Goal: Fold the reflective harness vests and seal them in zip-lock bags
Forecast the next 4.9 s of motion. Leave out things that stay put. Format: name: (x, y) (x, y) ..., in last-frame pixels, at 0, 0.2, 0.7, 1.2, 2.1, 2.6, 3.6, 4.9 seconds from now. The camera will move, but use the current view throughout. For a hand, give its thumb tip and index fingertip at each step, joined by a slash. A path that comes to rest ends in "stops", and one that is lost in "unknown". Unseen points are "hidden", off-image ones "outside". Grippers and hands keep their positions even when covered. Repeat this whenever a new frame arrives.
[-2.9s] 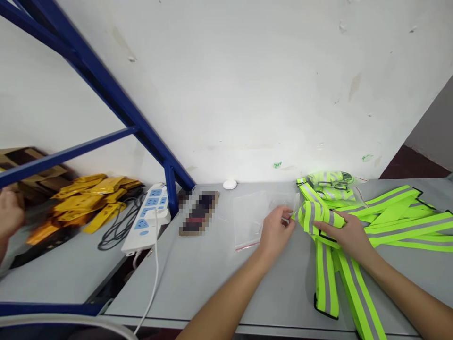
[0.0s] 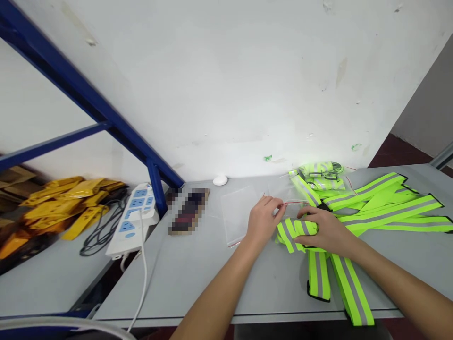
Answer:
folded neon reflective vest: (297, 233) (301, 223) (310, 211) (311, 208) (309, 200) (299, 202) (283, 204) (283, 202)
clear zip-lock bag: (282, 195) (279, 182) (272, 180) (276, 181) (286, 185) (288, 197) (281, 204) (280, 206)
left hand: (284, 204)/(284, 209) (282, 203)/(282, 211) (282, 209)/(288, 210) (292, 213)/(294, 213) (306, 222)/(305, 225) (298, 219)/(298, 226) (286, 233)/(285, 237) (276, 227)/(295, 205)
right hand: (296, 238)/(300, 232) (296, 223)/(304, 221) (306, 211)/(311, 211) (307, 204)/(308, 204) (310, 198)/(309, 195) (309, 212)/(299, 199) (306, 218)/(312, 222) (305, 235)/(303, 230)

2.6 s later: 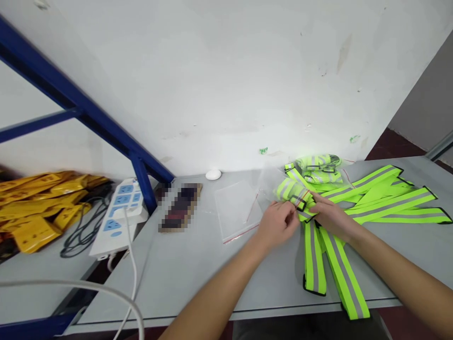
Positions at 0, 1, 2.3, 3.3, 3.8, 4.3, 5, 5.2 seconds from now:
folded neon reflective vest: (297, 196) (279, 199) (280, 197) (278, 194) (276, 193) (288, 196) (301, 212) (295, 214)
clear zip-lock bag: (285, 192) (278, 199) (276, 201) (275, 200) (273, 200) (287, 197) (300, 211) (295, 212)
left hand: (296, 214)/(295, 221) (283, 229)/(282, 233) (272, 222)/(291, 200) (286, 218)/(294, 211) (281, 224)/(293, 217) (287, 215)/(286, 204) (290, 222)/(292, 205) (279, 209)/(286, 206)
right hand: (306, 207)/(296, 194) (303, 213)/(309, 217) (302, 230)/(300, 225) (300, 221)/(292, 225) (297, 218)/(294, 224) (314, 203)/(309, 206) (324, 195)/(322, 197) (320, 195)/(317, 194)

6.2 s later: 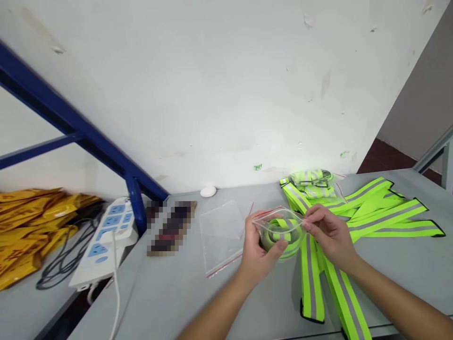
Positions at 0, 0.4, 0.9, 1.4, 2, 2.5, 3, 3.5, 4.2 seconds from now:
folded neon reflective vest: (281, 235) (282, 236) (284, 237) (283, 236) (283, 239) (283, 239) (282, 239) (285, 243) (288, 247)
clear zip-lock bag: (281, 232) (282, 233) (283, 235) (283, 234) (283, 236) (283, 236) (282, 236) (285, 239) (288, 244)
left hand: (283, 237)/(269, 215) (283, 235)/(269, 217) (281, 233)/(273, 219) (274, 227)/(272, 218) (259, 223)/(262, 221) (264, 224)/(266, 221) (267, 223)/(271, 223) (278, 229)/(283, 229) (292, 239)/(295, 240)
right hand: (306, 223)/(308, 226) (304, 226)/(306, 224) (303, 226)/(305, 230) (309, 222)/(308, 225) (308, 221)/(308, 223) (308, 221)/(307, 222) (306, 224)/(304, 223) (302, 229)/(300, 228) (297, 237)/(296, 236)

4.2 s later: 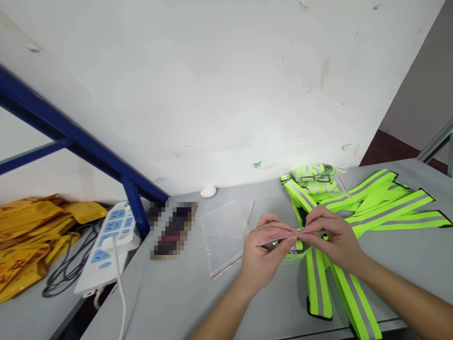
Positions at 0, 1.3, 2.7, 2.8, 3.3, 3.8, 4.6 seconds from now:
folded neon reflective vest: (292, 246) (289, 238) (275, 223) (276, 222) (276, 222) (272, 225) (282, 222)
clear zip-lock bag: (292, 243) (289, 237) (272, 218) (272, 218) (273, 218) (270, 220) (282, 221)
left hand: (295, 238)/(299, 239) (273, 223)/(284, 227) (289, 225)/(287, 208) (289, 227)/(289, 210) (288, 225)/(289, 208) (252, 213)/(249, 205) (281, 234)/(273, 203)
right hand: (301, 235)/(300, 235) (307, 228)/(312, 233) (291, 254)/(286, 228) (294, 249)/(288, 230) (295, 240)/(289, 230) (266, 251)/(277, 212) (301, 214)/(289, 212)

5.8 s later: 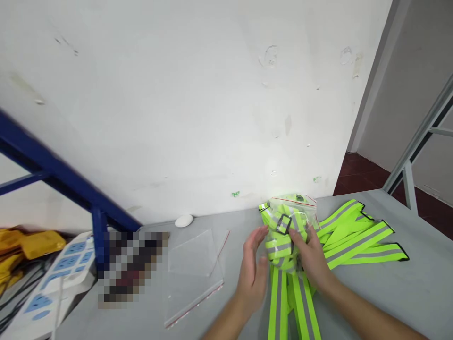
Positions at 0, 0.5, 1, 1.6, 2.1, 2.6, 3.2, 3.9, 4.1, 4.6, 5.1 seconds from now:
folded neon reflective vest: (285, 240) (301, 226) (257, 220) (253, 217) (247, 219) (245, 217) (242, 218) stops
clear zip-lock bag: (288, 231) (303, 219) (258, 219) (255, 216) (248, 218) (246, 216) stops
clear packet of reflective vest: (294, 207) (294, 207) (294, 207) (287, 210) (289, 209) (280, 209) (286, 209) (271, 210) (265, 211) (271, 210) (267, 208)
neon harness vest with black buckle: (328, 257) (328, 257) (328, 257) (328, 257) (328, 257) (328, 257) (328, 257) (328, 257) (328, 257) (328, 257) (313, 270)
left hand: (265, 254)/(262, 229) (299, 291)/(298, 258) (225, 242)/(221, 242) (250, 230)/(257, 211) (253, 229)/(262, 211) (253, 221)/(259, 212) (277, 208)/(273, 200) (251, 223)/(250, 204) (257, 228)/(256, 206) (262, 236)/(262, 209) (285, 253)/(298, 243)
right hand: (293, 226)/(297, 215) (312, 213)/(305, 209) (262, 222)/(260, 220) (283, 224)/(282, 205) (297, 224)/(291, 211) (295, 221)/(284, 215) (291, 222)/(294, 208) (288, 215)/(283, 205) (272, 218)/(270, 199) (279, 231)/(272, 216) (339, 311)/(318, 292)

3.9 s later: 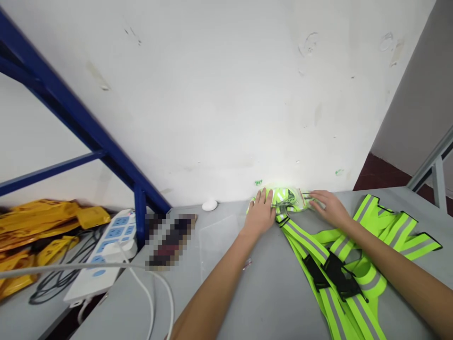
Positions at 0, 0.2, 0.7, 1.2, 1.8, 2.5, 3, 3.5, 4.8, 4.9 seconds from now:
neon harness vest with black buckle: (351, 269) (351, 269) (351, 269) (351, 272) (337, 262) (340, 274) (333, 269) (331, 280) (324, 277) (324, 276)
left hand: (274, 208)/(272, 191) (279, 213)/(278, 193) (285, 220)/(286, 195) (307, 238)/(319, 230) (296, 226)/(308, 218) (316, 274)/(327, 255) (324, 265)/(318, 249) (322, 278)/(309, 279) (308, 239)/(301, 228) (307, 239)/(296, 230)
right hand: (310, 202)/(305, 194) (296, 204)/(294, 186) (303, 215)/(295, 202) (367, 290)/(345, 271) (346, 321)/(320, 304) (317, 249)/(310, 233) (324, 254)/(304, 233) (327, 302)/(310, 269) (320, 301)/(309, 267) (316, 303)/(303, 268)

